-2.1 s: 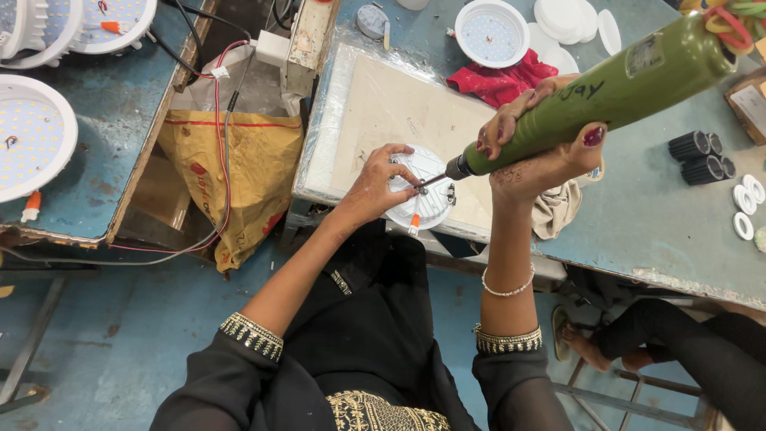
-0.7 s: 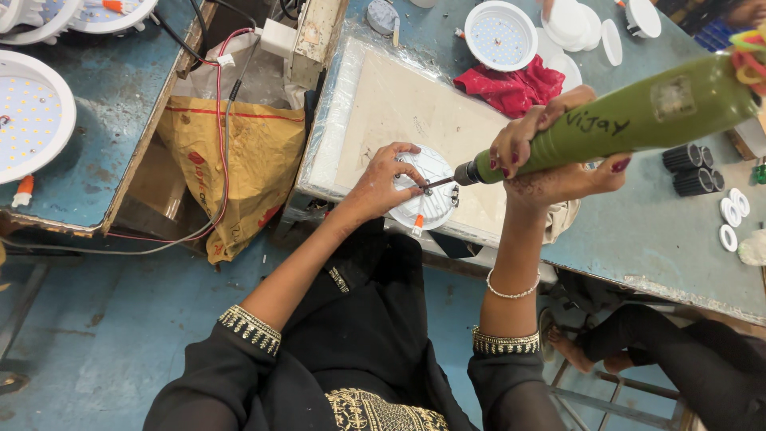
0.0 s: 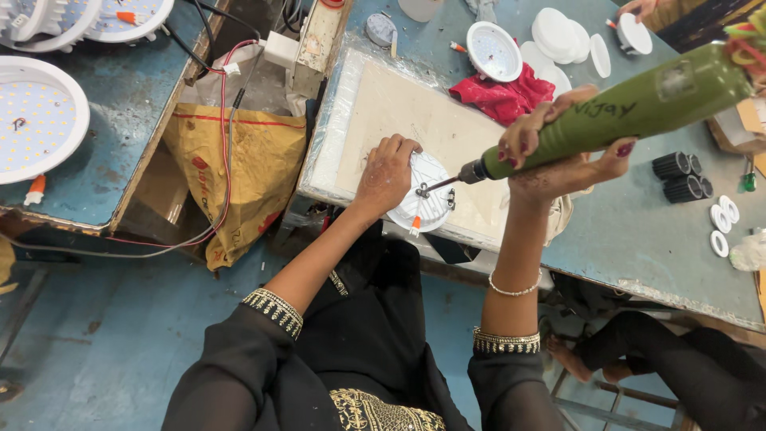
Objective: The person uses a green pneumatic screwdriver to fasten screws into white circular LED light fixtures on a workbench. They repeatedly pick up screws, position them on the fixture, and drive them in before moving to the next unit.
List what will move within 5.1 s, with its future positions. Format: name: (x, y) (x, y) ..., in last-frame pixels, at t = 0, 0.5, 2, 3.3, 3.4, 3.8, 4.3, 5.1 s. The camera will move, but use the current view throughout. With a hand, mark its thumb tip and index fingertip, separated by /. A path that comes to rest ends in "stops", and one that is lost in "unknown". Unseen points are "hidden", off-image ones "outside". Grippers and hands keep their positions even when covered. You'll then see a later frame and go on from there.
green pneumatic screwdriver: (604, 116) (603, 118) hidden (634, 48) (617, 25) (614, 82) (600, 83) (582, 85)
white round LED fixture: (416, 192) (417, 192) (415, 198) (507, 46) stops
white round LED fixture: (24, 120) (24, 120) (24, 120) (285, 162) (342, 171) (395, 175) (404, 174) (410, 178)
small black cable clamp: hidden hidden hidden (314, 184) (365, 185) (409, 180) (416, 179) (416, 179)
left hand: (405, 163)/(417, 150) (406, 164)/(416, 151) (393, 153)/(389, 138) (249, 171)/(245, 155) (309, 167)/(312, 155) (377, 150)/(379, 149) (401, 156)/(384, 138) (402, 153)/(393, 146)
right hand: (635, 145)/(561, 118) (630, 148)/(554, 127) (416, 246)/(421, 192) (737, 13)/outside outside (693, 88)/(588, 65) (629, 112)/(553, 84) (605, 111)/(531, 91)

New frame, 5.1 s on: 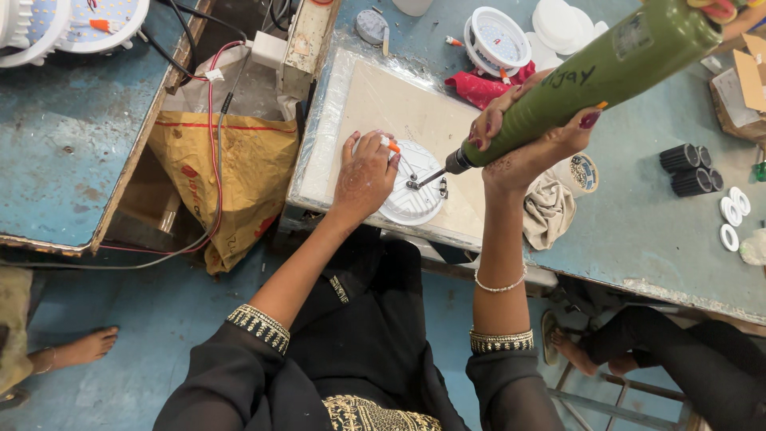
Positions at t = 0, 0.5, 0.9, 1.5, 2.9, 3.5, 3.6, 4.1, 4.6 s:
green pneumatic screwdriver: (580, 89) (580, 99) (585, 86) (578, 90) (593, 88) (656, 140) (670, 143) (657, 169) (655, 170)
small black cable clamp: (412, 186) (412, 186) (412, 186) (412, 186) (413, 199) (448, 210) (454, 212) (478, 219) (476, 220)
left hand: (397, 158)/(389, 151) (398, 158)/(389, 147) (399, 158)/(390, 147) (400, 158)/(391, 144) (425, 216)/(403, 189) (473, 217)/(474, 217) stops
right hand: (605, 115)/(528, 95) (604, 129)/(527, 102) (614, 117)/(534, 93) (604, 123)/(528, 90) (629, 119)/(545, 100) (700, 168)/(611, 145) (706, 174)/(620, 148) (682, 196)/(610, 171) (677, 197)/(608, 171)

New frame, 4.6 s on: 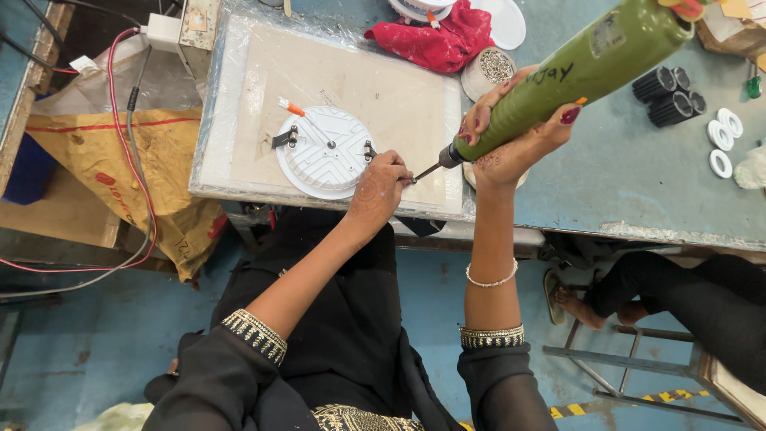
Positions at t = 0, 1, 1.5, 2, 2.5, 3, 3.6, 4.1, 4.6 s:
green pneumatic screwdriver: (563, 81) (525, 113) (563, 84) hidden hidden hidden outside stops
small black cable clamp: (408, 181) (409, 179) (411, 180) (416, 162) (424, 161) (423, 166) (422, 172) (424, 171) (424, 160)
left hand: (408, 183)/(410, 178) (410, 180)/(409, 179) (413, 186)/(411, 179) (418, 167)/(416, 158) (415, 164)/(426, 153) (406, 170)/(418, 167) (421, 175)/(427, 167) (409, 171)/(427, 167) (416, 162)/(423, 154)
right hand: (585, 109)/(513, 95) (562, 101)/(497, 86) (580, 20)/(501, 22) unknown

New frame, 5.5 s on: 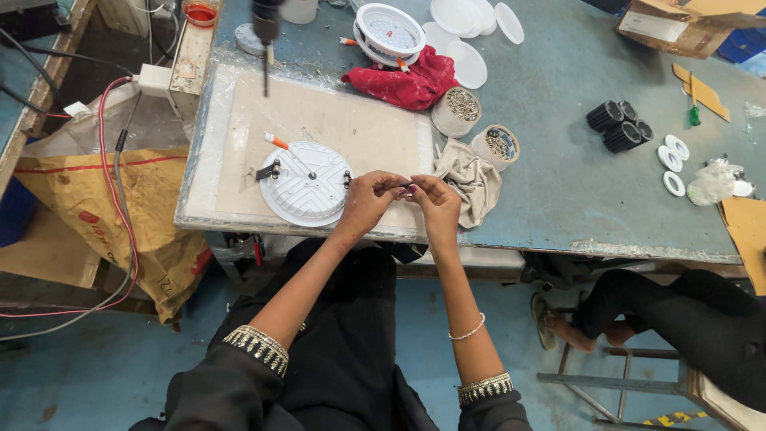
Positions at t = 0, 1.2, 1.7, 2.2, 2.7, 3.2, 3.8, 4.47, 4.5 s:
small black cable clamp: (406, 186) (398, 194) (387, 191) (375, 188) stops
left hand: (399, 191)/(402, 181) (373, 197)/(368, 177) (311, 218)/(285, 150) (316, 216)/(292, 160) (307, 209)/(308, 169) (310, 217)/(298, 160) (311, 216)/(294, 158) (308, 213)/(315, 181) (309, 213)/(315, 182)
right hand: (413, 189)/(413, 183) (401, 194)/(400, 189) (310, 178)/(308, 164) (310, 172)/(323, 173) (302, 205)/(309, 193) (319, 190)/(312, 173) (310, 180)/(317, 181) (304, 220)/(314, 193) (309, 218)/(317, 195)

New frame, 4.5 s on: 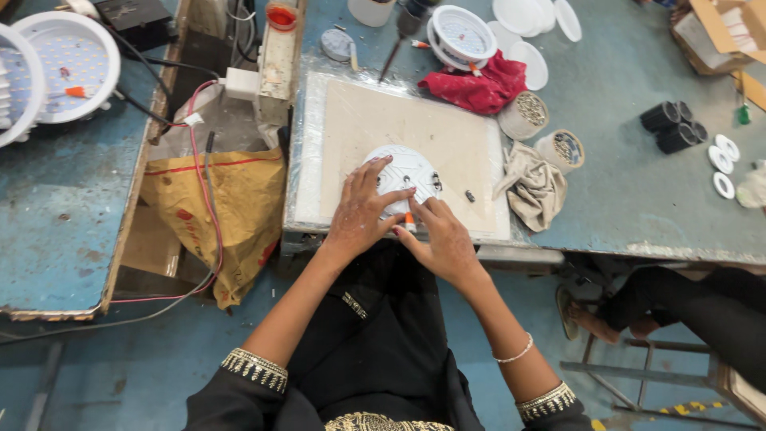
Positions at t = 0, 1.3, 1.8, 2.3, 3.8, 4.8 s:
green pneumatic screwdriver: (413, 14) (413, 14) (413, 14) (413, 14) (544, 68) (535, 70)
small black cable clamp: (469, 195) (406, 177) stops
left hand: (402, 220)/(412, 191) (403, 218)/(414, 205) (402, 214)/(412, 199) (400, 191)/(401, 183) stops
right hand: (408, 227)/(414, 204) (416, 184)/(412, 176) (421, 186)/(414, 181) (421, 187)/(413, 183) (607, 51)/(527, 49) (556, 78)/(504, 67)

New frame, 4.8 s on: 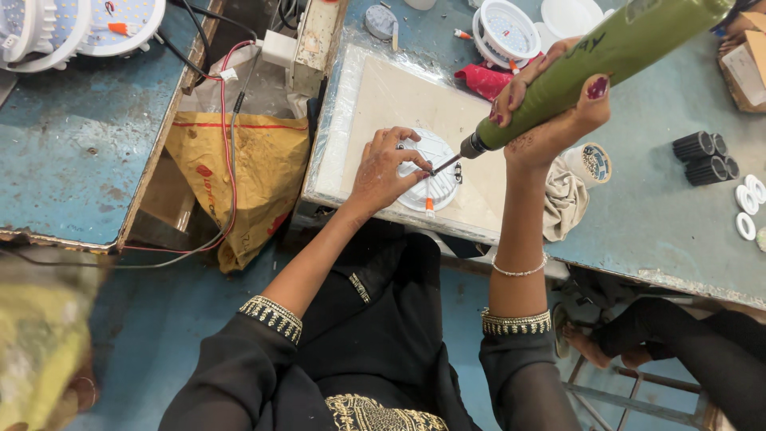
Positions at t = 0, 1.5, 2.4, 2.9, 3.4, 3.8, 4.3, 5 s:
green pneumatic screwdriver: (586, 72) (609, 87) (607, 73) (609, 75) (597, 77) (598, 75) (596, 84) (597, 78)
left hand: (425, 178)/(426, 172) (424, 179)/(421, 172) (413, 142)/(418, 129) stops
right hand: (610, 81)/(554, 65) (609, 95)/(579, 80) (621, 81)/(571, 67) (618, 93)/(564, 74) (606, 92)/(550, 80) (620, 94)/(557, 74) stops

